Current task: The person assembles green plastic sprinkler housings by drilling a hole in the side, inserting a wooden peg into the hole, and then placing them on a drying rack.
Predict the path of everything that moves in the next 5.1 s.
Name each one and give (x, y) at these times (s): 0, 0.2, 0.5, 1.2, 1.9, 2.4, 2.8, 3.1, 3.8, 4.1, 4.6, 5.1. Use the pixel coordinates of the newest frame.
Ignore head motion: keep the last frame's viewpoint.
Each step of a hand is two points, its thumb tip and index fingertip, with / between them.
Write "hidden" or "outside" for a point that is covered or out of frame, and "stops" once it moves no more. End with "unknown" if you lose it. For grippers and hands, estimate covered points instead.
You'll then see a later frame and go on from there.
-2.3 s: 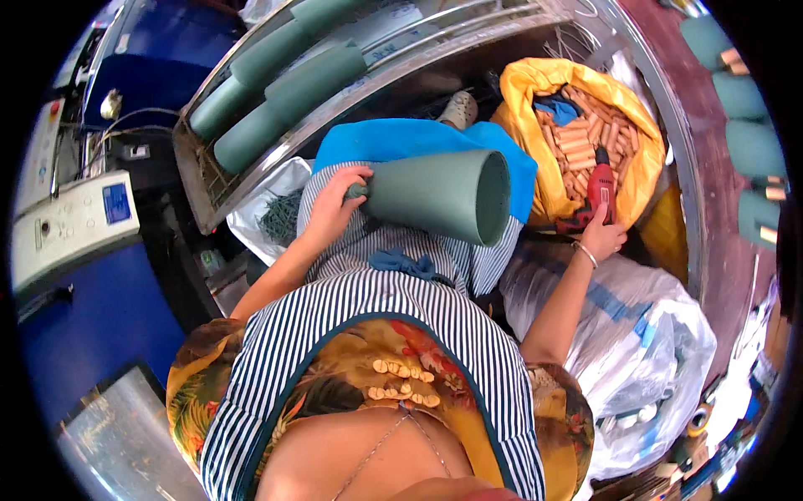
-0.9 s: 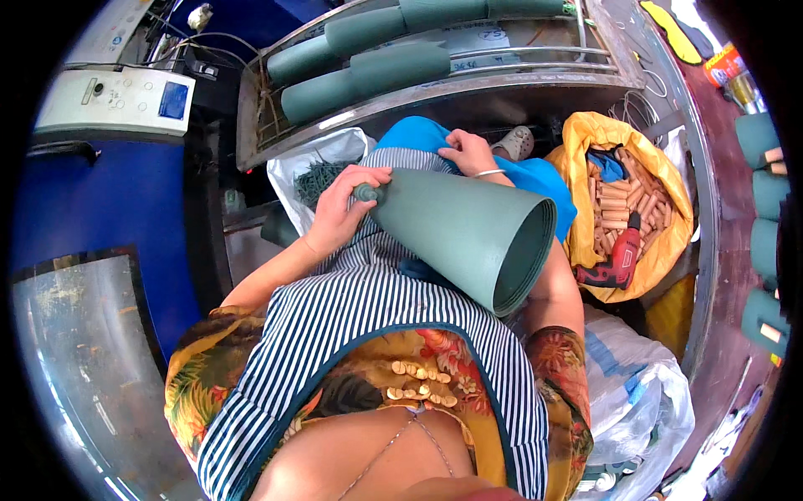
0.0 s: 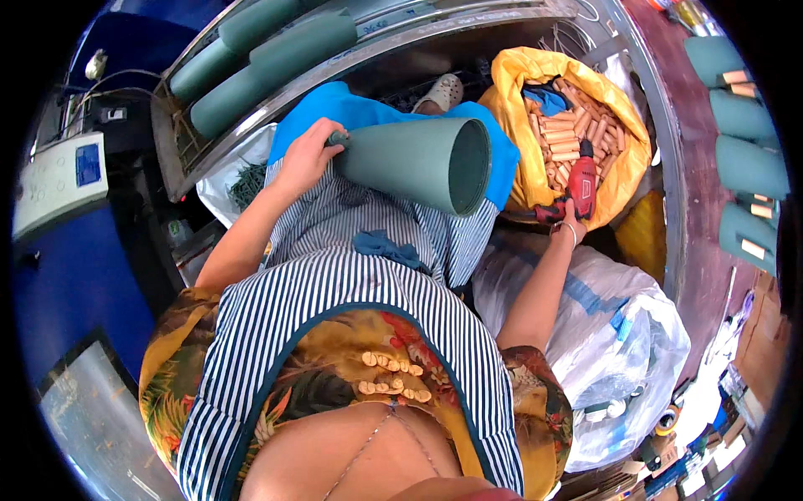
green plastic jug housing: (414, 163) (417, 163) (419, 173) (392, 190) (384, 174) (387, 168) (388, 167) (385, 165) (387, 163) (391, 160) (401, 183) (399, 170)
red electric drill: (581, 185) (580, 184) (581, 187) (449, 203) (439, 216) (441, 215) (434, 212) (428, 207) (406, 198) (390, 196) (518, 244) (592, 198)
left hand: (338, 146)/(340, 132) (340, 147)/(344, 133) (338, 154)/(341, 138) (339, 176)/(336, 159) (343, 177)/(337, 160) (345, 179)/(338, 160) (344, 180)/(338, 161) (342, 179)/(336, 163) (342, 180)/(337, 164) (343, 180)/(336, 163) (343, 177)/(338, 161) (316, 168)/(317, 141)
right hand: (569, 199)/(575, 208) (570, 199)/(570, 202) (594, 207)/(582, 197) (530, 247)/(494, 236) (500, 257)/(483, 254) (497, 258)/(480, 258) (483, 251)/(475, 258) (476, 245)/(470, 255) (457, 231)/(456, 235) (443, 228)/(446, 231) (559, 310)/(541, 280) (590, 212)/(580, 199)

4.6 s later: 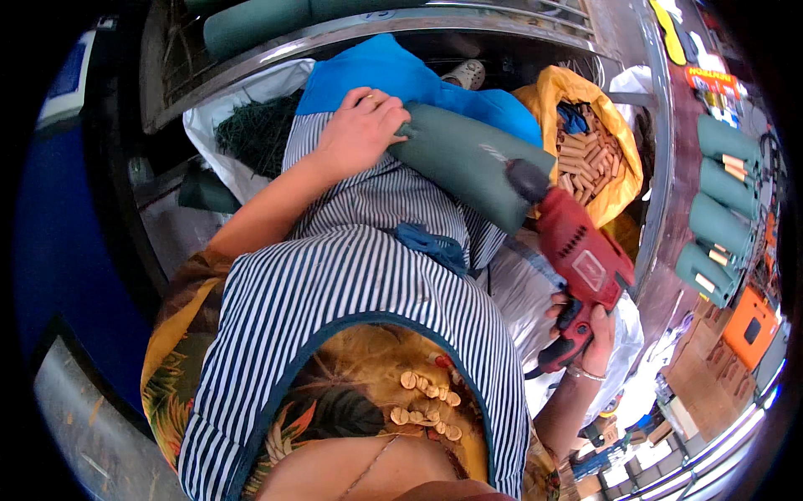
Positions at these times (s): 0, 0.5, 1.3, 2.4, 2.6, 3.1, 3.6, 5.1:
green plastic jug housing: (467, 163) (477, 151) (467, 166) (470, 174) (476, 123) (544, 127) (551, 106) (616, 182)
red electric drill: (580, 250) (586, 212) (580, 208) stops
wooden peg handle: hidden hidden hidden (444, 125) (457, 48) (478, 108) (478, 97) (548, 143)
green and white stopper lid: hidden hidden hidden hidden hidden (589, 266) (598, 175) hidden
left hand: (402, 137)/(404, 119) (399, 121)/(414, 94) (392, 65)/(408, 88) (424, 128)/(440, 101) (435, 63)/(428, 57) (502, 115)/(508, 124) (509, 107)/(519, 124) (542, 185)/(553, 164)
right hand: (602, 306)/(579, 280) (580, 223)/(573, 209) (591, 160)/(598, 151) (593, 374)/(588, 384) (547, 357)/(543, 371) (575, 280)/(621, 253) (593, 205)/(603, 163) (500, 426)/(519, 440)

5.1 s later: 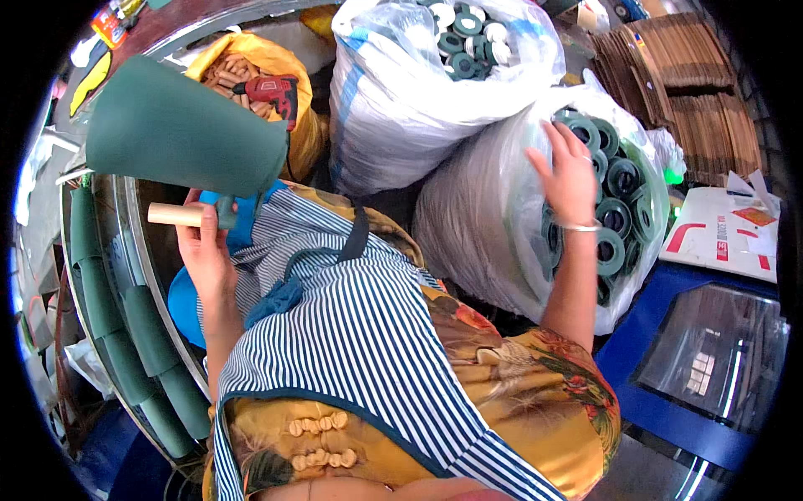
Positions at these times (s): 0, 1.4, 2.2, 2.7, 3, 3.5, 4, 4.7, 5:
green plastic jug housing: (186, 129) (199, 182) (217, 177) (210, 187) (206, 173) (211, 172) (170, 285) (208, 289) (194, 283)
wooden peg handle: (176, 214) (197, 253) (228, 216) (214, 235) (205, 235) (205, 236) (145, 334) (150, 346) (123, 357)
green ring base cap: hidden hidden hidden hidden hidden hidden (334, 143) (236, 176) (176, 189)
left hand: (206, 206)/(197, 189) (222, 241)/(218, 229) (238, 235)/(236, 226) (229, 247)/(230, 238) (221, 236)/(222, 222) (220, 237)/(221, 227) (174, 339)/(155, 334) (195, 357)/(183, 356) (169, 376)/(161, 358)
right hand: (529, 152)/(551, 123) (468, 150)/(473, 143) (493, 133)/(497, 107) (496, 128)/(499, 110) (491, 178)/(488, 153) (494, 200)/(496, 198) (349, 125)/(343, 101) (248, 182)/(233, 161) (209, 196)/(177, 179)

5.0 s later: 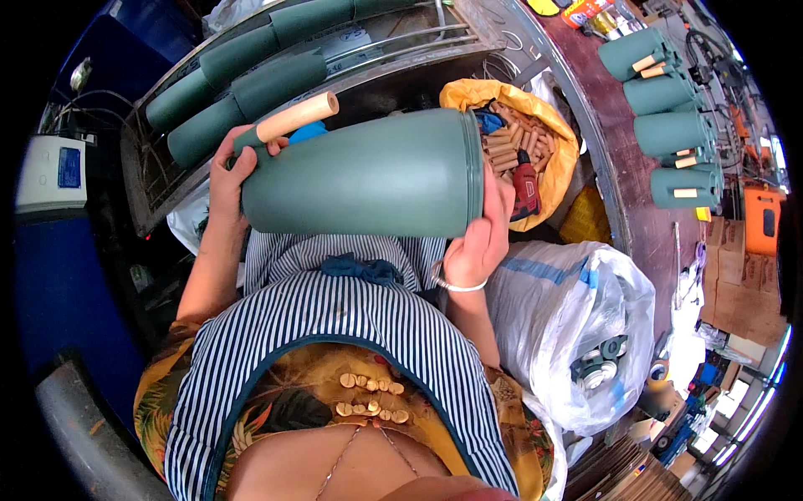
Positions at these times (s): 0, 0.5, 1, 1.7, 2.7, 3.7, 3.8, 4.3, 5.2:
green plastic jug housing: (361, 175) (366, 210) (377, 167) (522, 126) (667, 163) stops
wooden peg handle: (297, 116) (358, 124) (395, 221) hidden (669, 168) stops
green ring base cap: (476, 169) (476, 226) (458, 165) hidden hidden hidden hidden hidden hidden
green plastic jug housing: hidden hidden hidden hidden (188, 281) (208, 304) (210, 308) (218, 321) (214, 226)
left hand: (252, 148)/(266, 128) (306, 123)/(323, 141) (333, 226)/(338, 186) (530, 155)/(590, 157) (491, 181)/(493, 175) (193, 288)/(178, 294) (207, 300)/(199, 306) (210, 362)/(215, 351) (200, 233)/(218, 213)
right hand: (474, 214)/(482, 164) (452, 322)/(461, 256) (470, 156)/(443, 145) (533, 160)/(540, 151) (473, 154)/(461, 164) (491, 223)/(500, 214) (489, 219)/(497, 210) (414, 115)/(417, 104) (229, 251)/(198, 234)

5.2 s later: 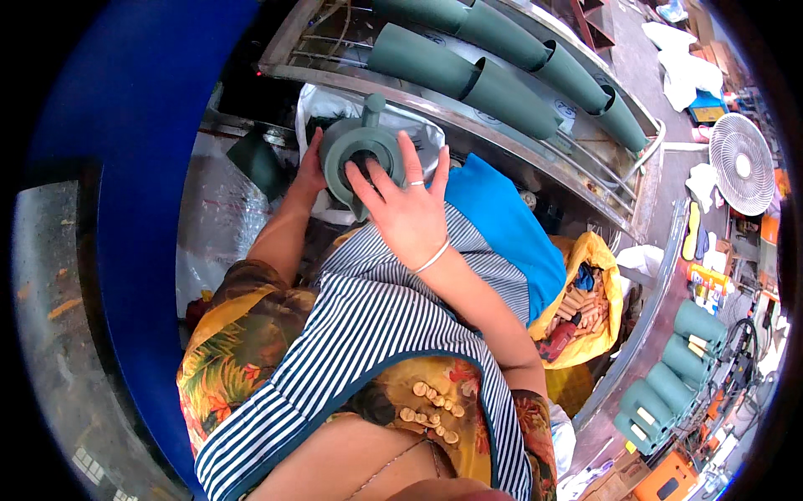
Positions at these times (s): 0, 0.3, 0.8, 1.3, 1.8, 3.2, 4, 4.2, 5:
green plastic jug housing: (361, 160) (442, 122) (617, 164) (604, 170) stops
green plastic jug housing: (512, 100) (512, 100) (512, 100) (517, 98) (572, 91) (603, 180) (662, 227) (647, 204) (566, 263)
blue wiping cloth: (585, 277) (585, 277) (585, 277) (585, 277) (585, 277) (626, 239) (660, 198) (600, 211) (603, 281)
left hand: (316, 129)/(348, 129) (322, 96)/(355, 95) (595, 136)/(587, 124) (555, 134)/(562, 113) (584, 77)/(571, 47) (594, 153)/(606, 140) (609, 212)/(609, 192) (585, 162)/(580, 143) (569, 193)/(569, 187)
right hand: (369, 211)/(361, 168) (476, 147)/(506, 131) (532, 279)/(547, 273) (520, 280)/(530, 275) (516, 274)/(525, 269) (625, 241)/(628, 240) (630, 207)/(650, 201) (581, 225)/(613, 217) (595, 302)/(602, 283)

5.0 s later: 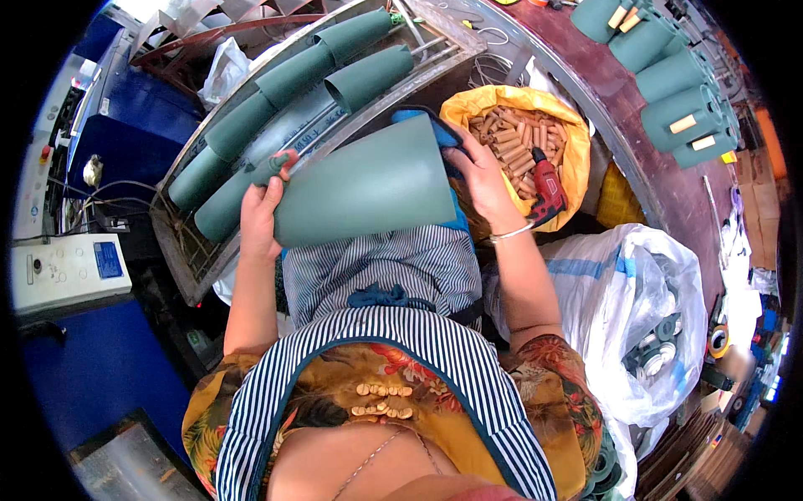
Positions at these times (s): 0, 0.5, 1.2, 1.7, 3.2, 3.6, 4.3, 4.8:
red electric drill: (547, 188) (547, 188) (544, 185) (566, 200) (435, 252) stops
green plastic jug housing: (364, 184) (392, 204) (403, 227) (396, 232) stops
blue wiping cloth: (437, 132) (516, 134) (488, 132) stops
left hand: (277, 177)/(288, 165) (335, 221)/(329, 208) (343, 240)/(336, 227) (340, 243)/(330, 230) (353, 251)/(344, 238) (352, 253)/(343, 239) (355, 255)/(345, 241) (359, 254)/(349, 240)
right hand: (450, 152)/(437, 135) (538, 134)/(528, 129) (559, 199)/(545, 205) (581, 229)/(561, 216) (491, 270)/(474, 278) (491, 270)/(473, 280) (482, 276)/(471, 281) (484, 274)/(473, 275)

